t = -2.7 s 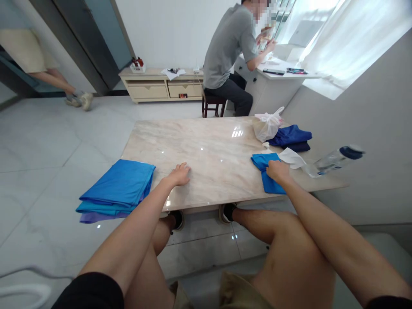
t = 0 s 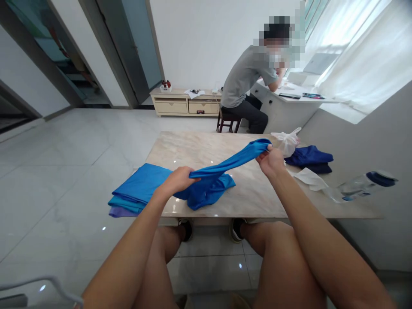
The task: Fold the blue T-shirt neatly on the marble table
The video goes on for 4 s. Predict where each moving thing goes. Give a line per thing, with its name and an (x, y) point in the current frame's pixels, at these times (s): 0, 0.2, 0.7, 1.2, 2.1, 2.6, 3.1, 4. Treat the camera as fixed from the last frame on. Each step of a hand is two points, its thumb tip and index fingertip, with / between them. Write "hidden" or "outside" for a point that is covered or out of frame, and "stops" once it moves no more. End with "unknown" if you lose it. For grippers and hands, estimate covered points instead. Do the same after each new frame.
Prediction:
blue T-shirt with white print: (216, 179) (208, 182) (211, 187) (208, 208) (212, 164) (219, 182) (211, 183) (220, 190)
left hand: (199, 178)/(194, 182) (193, 185)/(184, 189) (204, 188)/(202, 180) (202, 209)/(206, 203) (179, 161)/(184, 159) (192, 201)/(192, 195) (215, 179)/(216, 162) (222, 196)/(227, 194)
right hand: (268, 140)/(267, 142) (249, 152)/(247, 153) (226, 174)/(231, 180) (224, 206)/(214, 188) (249, 148)/(252, 152) (243, 160)/(246, 159) (217, 170)/(215, 167) (227, 183)/(234, 189)

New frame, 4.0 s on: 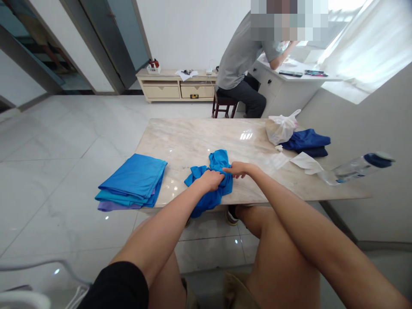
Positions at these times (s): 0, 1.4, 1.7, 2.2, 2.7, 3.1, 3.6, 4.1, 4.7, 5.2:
blue T-shirt with white print: (214, 179) (222, 172) (229, 172) (217, 157) (214, 175) (210, 183) (209, 184) (215, 182) (213, 181) (209, 177)
left hand: (217, 185)/(222, 182) (220, 167)/(213, 140) (225, 174)/(226, 167) (190, 141)/(190, 137) (192, 157)/(188, 156) (198, 157)/(198, 159) (204, 180)/(201, 172) (219, 176)/(212, 168) (205, 155)/(195, 155) (184, 133)/(176, 139)
right hand: (222, 171)/(229, 177) (228, 138)/(226, 146) (240, 132)/(238, 140) (278, 115)/(267, 115) (261, 132)/(255, 135) (229, 160)/(229, 149) (218, 154)/(211, 151) (228, 138)/(234, 146) (230, 147)/(235, 156) (232, 170)/(242, 165)

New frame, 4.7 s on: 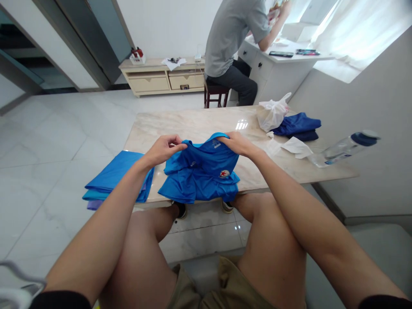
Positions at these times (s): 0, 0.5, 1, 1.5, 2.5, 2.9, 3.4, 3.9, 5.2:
blue T-shirt with white print: (201, 172) (196, 168) (194, 172) (195, 173) (196, 172) (196, 167) (198, 173) (198, 172) (197, 181)
left hand: (189, 146)/(180, 147) (165, 124)/(158, 132) (178, 136)/(170, 139) (174, 149)/(175, 139) (174, 147)/(172, 145) (159, 138)/(163, 134) (179, 163)/(186, 159) (181, 144)/(177, 149) (174, 184)/(166, 184)
right hand: (216, 137)/(222, 146) (218, 159)/(230, 154) (212, 139)/(223, 145) (209, 141)/(212, 144) (216, 137)/(216, 139) (234, 127)/(229, 123) (232, 136)/(222, 134) (225, 140)/(216, 138) (224, 172)/(223, 173)

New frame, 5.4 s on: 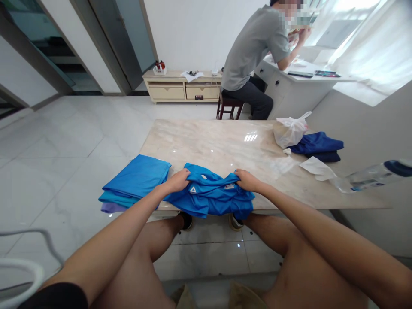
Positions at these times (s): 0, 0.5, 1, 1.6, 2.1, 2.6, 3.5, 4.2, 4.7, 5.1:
blue T-shirt with white print: (211, 192) (215, 211) (215, 189) (216, 180) (212, 173) (214, 171) (213, 177) (216, 184) (222, 187) (222, 187)
left hand: (189, 182)/(192, 182) (190, 181)/(191, 183) (174, 169)/(167, 170) (181, 142)/(174, 145) (189, 134)/(185, 126) (193, 182)/(190, 176) (187, 201)/(182, 196) (194, 185)/(195, 168) (210, 174)/(209, 165) (192, 163)/(189, 156)
right hand: (238, 181)/(233, 181) (240, 187)/(241, 188) (252, 162)/(258, 165) (255, 139)/(257, 141) (236, 129)/(236, 123) (243, 177)/(244, 175) (263, 206)/(263, 200) (248, 190)/(241, 168) (257, 183)/(250, 175) (269, 172)/(275, 172)

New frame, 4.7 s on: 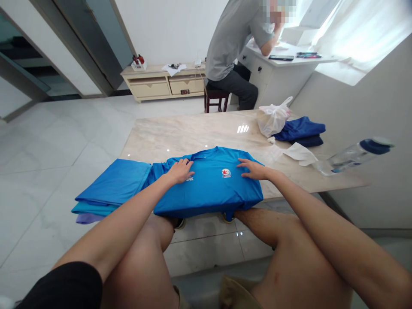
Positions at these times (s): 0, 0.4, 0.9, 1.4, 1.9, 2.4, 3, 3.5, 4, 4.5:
blue T-shirt with white print: (208, 183) (208, 183) (209, 183) (210, 184) (209, 185) (208, 185) (209, 185) (209, 184) (209, 185) (199, 174)
left hand: (194, 172)/(193, 163) (175, 162)/(172, 155) (161, 171)/(156, 166) (162, 162)/(160, 165) (157, 167)/(151, 163) (164, 171)/(155, 173) (166, 169)/(160, 170) (171, 166)/(169, 160) (181, 172)/(178, 167) (166, 139)/(164, 136)
right hand: (242, 176)/(236, 167) (255, 163)/(261, 162) (264, 164)/(267, 164) (264, 151)/(264, 153) (261, 153)/(262, 154) (257, 156)/(260, 160) (254, 157)/(258, 158) (247, 160)/(245, 158) (236, 166)/(233, 158) (228, 130)/(227, 128)

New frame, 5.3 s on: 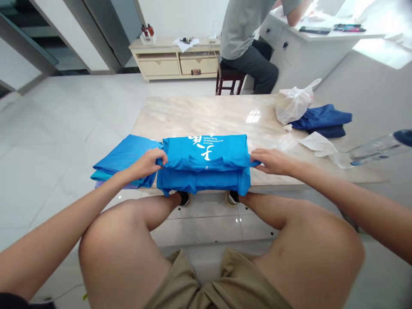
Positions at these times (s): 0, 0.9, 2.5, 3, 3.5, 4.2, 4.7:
left hand: (161, 165)/(164, 166) (181, 182)/(179, 180) (252, 163)/(239, 159) (251, 167)/(245, 161) (202, 168)/(202, 162) (183, 167)/(183, 166) (182, 169)/(180, 173)
right hand: (255, 167)/(253, 165) (242, 168)/(243, 168) (237, 152)/(243, 152) (248, 142)/(249, 144) (222, 124)/(220, 131) (197, 128)/(200, 127) (197, 189)/(203, 180)

